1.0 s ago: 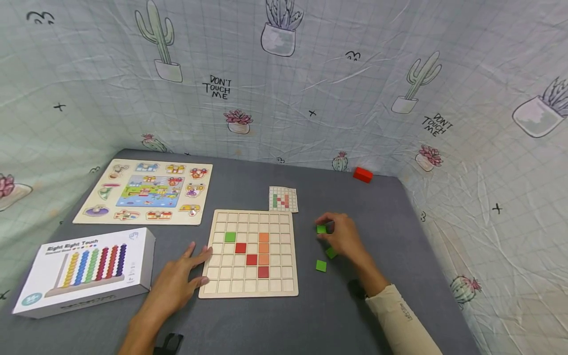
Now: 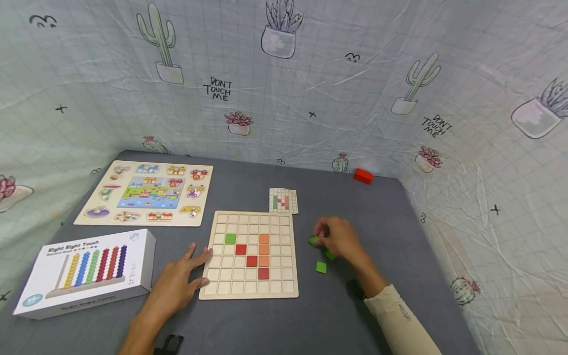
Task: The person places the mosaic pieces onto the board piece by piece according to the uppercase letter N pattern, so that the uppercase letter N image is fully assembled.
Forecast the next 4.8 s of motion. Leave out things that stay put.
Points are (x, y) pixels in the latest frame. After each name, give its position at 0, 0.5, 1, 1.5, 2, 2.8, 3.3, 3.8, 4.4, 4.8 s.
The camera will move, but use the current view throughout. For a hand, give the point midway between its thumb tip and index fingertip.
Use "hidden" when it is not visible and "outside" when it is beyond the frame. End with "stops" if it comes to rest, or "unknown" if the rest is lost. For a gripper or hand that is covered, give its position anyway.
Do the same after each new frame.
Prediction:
green square mosaic tile: (314, 241) (299, 243) (279, 243) (259, 244) (242, 247) (228, 247) stops
right hand: (313, 241) (297, 244) (279, 244) (259, 244) (244, 246) (230, 245) (232, 248) (237, 251) (261, 253) (285, 259)

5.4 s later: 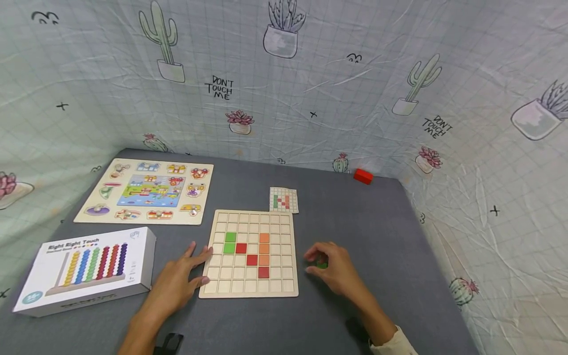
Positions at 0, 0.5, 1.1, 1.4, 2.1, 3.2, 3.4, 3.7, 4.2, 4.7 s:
green square mosaic tile: (322, 265) (321, 266) (320, 269) (311, 272) (284, 267) (240, 261) (234, 260) (229, 259) stops
right hand: (304, 266) (317, 268) (317, 270) (308, 274) (285, 267) (242, 261) (236, 260) (232, 258) (230, 258) (240, 255)

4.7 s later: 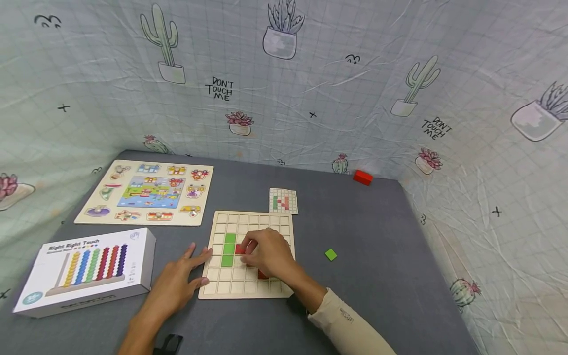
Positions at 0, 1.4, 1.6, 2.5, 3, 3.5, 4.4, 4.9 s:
green square mosaic tile: (331, 254) (331, 254) (331, 255) (320, 263) (294, 263) (270, 267) (237, 275) (227, 272)
right hand: (240, 256) (321, 255) (325, 255) (319, 265) (296, 265) (272, 270) (239, 274) (230, 270)

